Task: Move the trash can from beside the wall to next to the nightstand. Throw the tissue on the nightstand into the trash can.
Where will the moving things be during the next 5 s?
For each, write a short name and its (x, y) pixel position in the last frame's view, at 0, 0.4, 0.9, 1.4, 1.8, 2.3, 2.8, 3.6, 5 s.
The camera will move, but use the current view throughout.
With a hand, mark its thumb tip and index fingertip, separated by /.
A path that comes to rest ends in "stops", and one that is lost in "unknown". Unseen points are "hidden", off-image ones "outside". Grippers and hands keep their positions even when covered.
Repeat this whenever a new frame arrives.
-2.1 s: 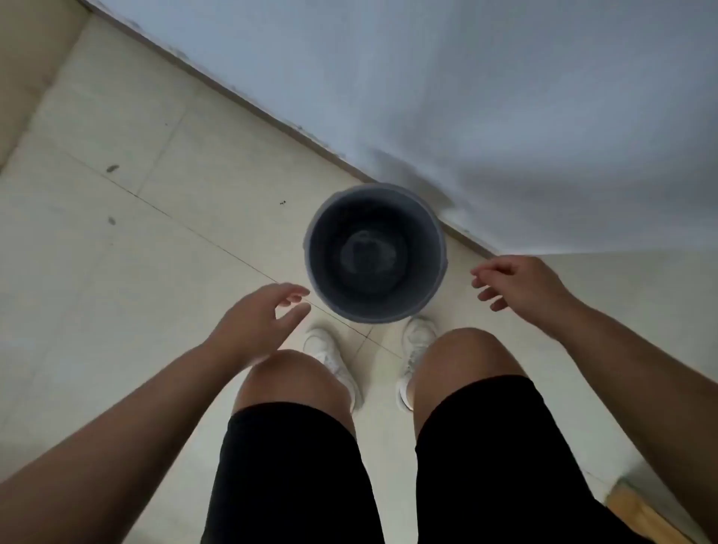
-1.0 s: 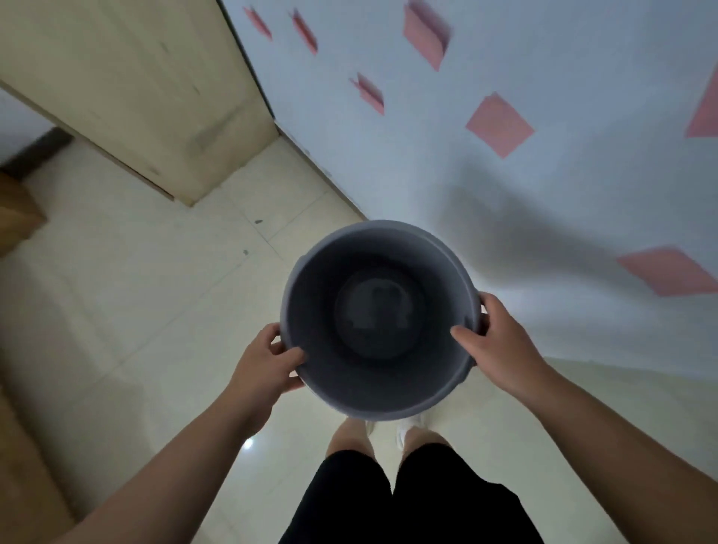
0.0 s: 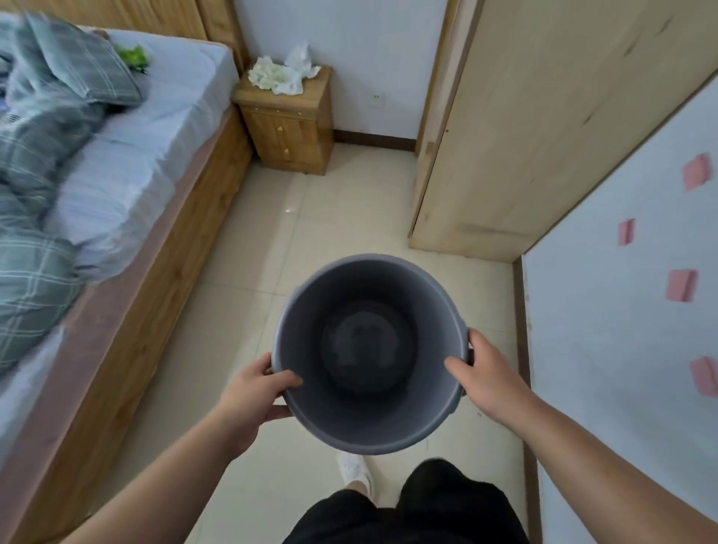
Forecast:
gray plastic trash can: (369, 353) (342, 254) (321, 153) (289, 81) (287, 54) (274, 83) (281, 160) (278, 150) (278, 150)
crumpled yellowish tissue: hidden hidden hidden hidden hidden hidden hidden (266, 54) (275, 70)
left hand: (298, 382)/(302, 362) (282, 285)/(286, 269) (274, 183)/(274, 173) (247, 100)/(250, 97) (252, 71)/(252, 68) (249, 101)/(249, 100) (264, 175)/(263, 171) (238, 117)/(244, 117) (261, 64)/(252, 58)
right hand: (443, 358)/(442, 342) (405, 254)/(400, 242) (374, 144)/(371, 143) (337, 78)/(334, 75) (325, 51)/(323, 50) (305, 78)/(303, 76) (304, 155)/(304, 154) (299, 90)/(297, 92) (279, 78)/(271, 74)

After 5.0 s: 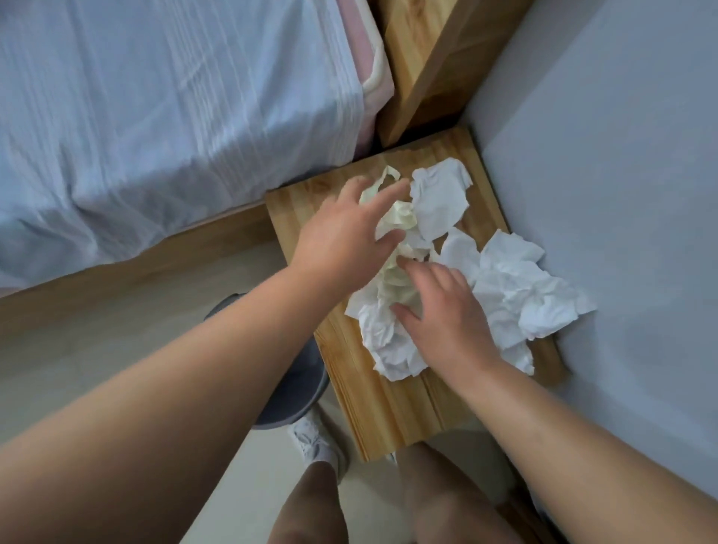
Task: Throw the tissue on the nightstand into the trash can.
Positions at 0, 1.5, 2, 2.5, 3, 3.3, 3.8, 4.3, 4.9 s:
crumpled yellowish tissue: (393, 207) (229, 394) hidden hidden hidden hidden hidden hidden hidden
crumpled yellowish tissue: (402, 289) (254, 379) (260, 335) hidden hidden hidden hidden hidden hidden
yellowish and white tissue wad: (395, 260) (395, 260) (395, 260) (395, 260) (379, 250) (319, 265) (206, 368) (210, 401) (220, 363)
white tissue: (440, 195) (440, 195) (440, 195) (440, 195) (439, 186) (439, 169) (277, 340) (259, 374) (253, 346)
left hand: (400, 227)/(404, 177) (200, 409)/(202, 407) (263, 357)/(263, 349) (394, 254)/(378, 217) (391, 254)/(383, 234) (313, 258)/(303, 237) (167, 374)/(189, 353) (188, 397)/(196, 398) (223, 375)/(227, 375)
right hand: (393, 306)/(400, 262) (268, 394)/(277, 361) (367, 340)/(368, 310) (444, 219)/(452, 179) (455, 178)/(449, 168) (439, 157)/(438, 150) (264, 334)/(257, 331) (264, 367)/(263, 364) (274, 373)/(280, 359)

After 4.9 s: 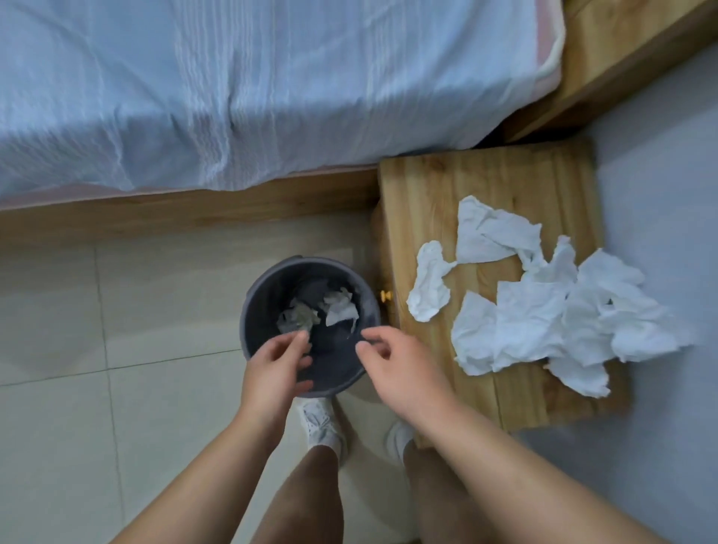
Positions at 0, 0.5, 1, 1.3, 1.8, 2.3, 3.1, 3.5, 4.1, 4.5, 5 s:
small white tissue: (430, 280) (430, 280) (395, 300) (300, 326) (271, 358) hidden hidden hidden hidden hidden hidden
white tissue: (494, 233) (494, 233) (472, 216) (418, 251) (320, 322) (356, 330) hidden hidden hidden hidden hidden
white tissue: hidden hidden hidden hidden (482, 323) (482, 323) (512, 321) (526, 335) (334, 316) (268, 348) (318, 312)
white tissue: (648, 334) (648, 334) (648, 334) (648, 334) (648, 334) (648, 334) (608, 345) (668, 345) (489, 322) (336, 335) (352, 327)
left hand: (300, 330)/(303, 331) (452, 311)/(447, 242) (408, 275)/(411, 272) (299, 309)/(298, 292) (264, 339)/(255, 332) (333, 332)/(327, 317) (510, 325)/(525, 297) (545, 293)/(538, 307) (311, 292)/(335, 301) (250, 339)/(266, 350) (297, 328)/(306, 328)
right hand: (361, 338)/(360, 326) (488, 244)/(521, 196) (494, 219)/(487, 223) (423, 240)/(417, 242) (333, 312)/(341, 305) (431, 329)/(424, 322) (616, 351)/(618, 330) (699, 339)/(694, 339) (500, 295)/(503, 302) (347, 324)/(348, 310) (370, 334)/(368, 306)

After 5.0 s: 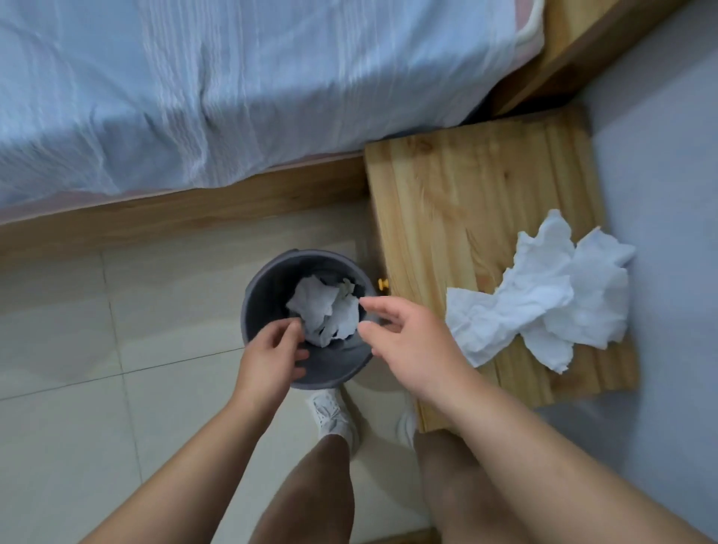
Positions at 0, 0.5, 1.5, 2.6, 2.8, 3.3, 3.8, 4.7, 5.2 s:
white tissue: (485, 319) (511, 303) (392, 306) hidden hidden hidden hidden hidden hidden
white tissue: (592, 303) (599, 295) (599, 260) (331, 303) hidden hidden hidden hidden hidden
white tissue: (552, 247) (552, 247) (552, 247) (552, 247) (552, 247) (552, 247) (517, 287) (270, 338) (295, 342)
white tissue: (549, 347) (549, 347) (549, 347) (549, 347) (549, 347) (549, 347) (552, 353) (338, 307) (313, 297)
left hand: (292, 320)/(301, 319) (542, 327)/(516, 276) (399, 300)/(405, 325) (308, 313)/(303, 302) (386, 279)/(379, 264) (556, 290)/(617, 237) (492, 285)/(505, 283) (261, 356)/(277, 347) (272, 329)/(267, 319)
right hand: (360, 320)/(359, 293) (616, 305)/(641, 268) (615, 286)/(618, 283) (365, 307)/(360, 306) (471, 290)/(460, 287) (563, 343)/(644, 308) (555, 366)/(549, 357) (337, 319)/(340, 327) (335, 314)/(354, 302)

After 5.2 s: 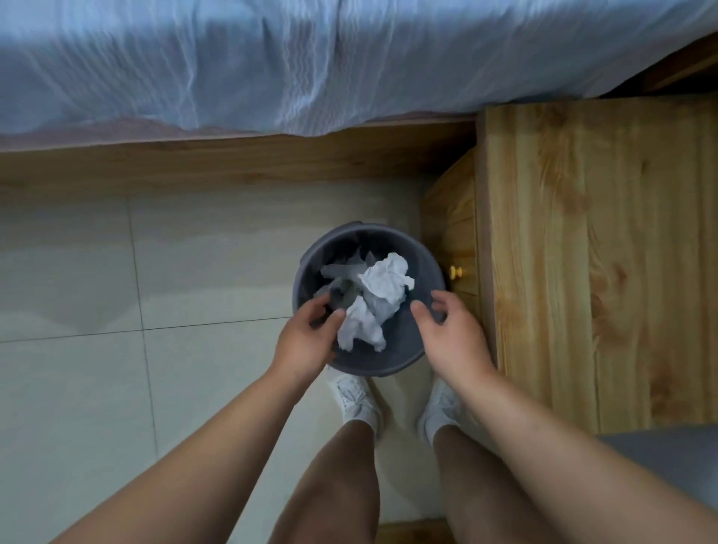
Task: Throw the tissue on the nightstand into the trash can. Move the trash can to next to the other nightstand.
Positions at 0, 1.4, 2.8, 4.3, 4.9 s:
gray plastic trash can: (369, 298) outside hidden hidden hidden
left hand: (339, 307)/(329, 295) outside unknown

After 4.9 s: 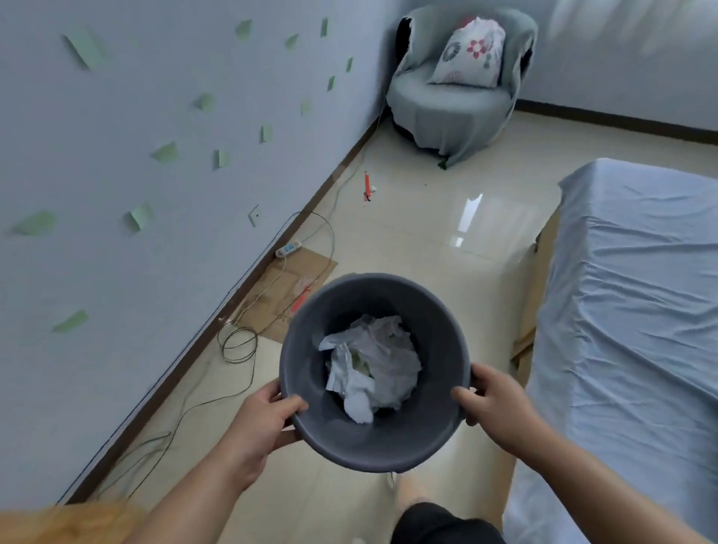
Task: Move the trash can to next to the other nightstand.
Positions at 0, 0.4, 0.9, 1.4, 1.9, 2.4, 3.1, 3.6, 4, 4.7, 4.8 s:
gray plastic trash can: (375, 372) (401, 251) (421, 155) (474, 96) (513, 49) (586, 19) (709, 12) outside outside outside outside
left hand: (302, 410)/(308, 387) (345, 269)/(351, 258) (378, 162)/(383, 158) (437, 97)/(444, 94) (475, 58)/(482, 56) (551, 22)/(561, 17) (671, 11)/(679, 12) outside outside outside outside
right hand: (454, 389)/(445, 384) (463, 264)/(455, 262) (463, 165)/(459, 165) (508, 111)/(504, 109) (549, 48)/(546, 57) (610, 30)/(608, 29) outside outside outside outside outside

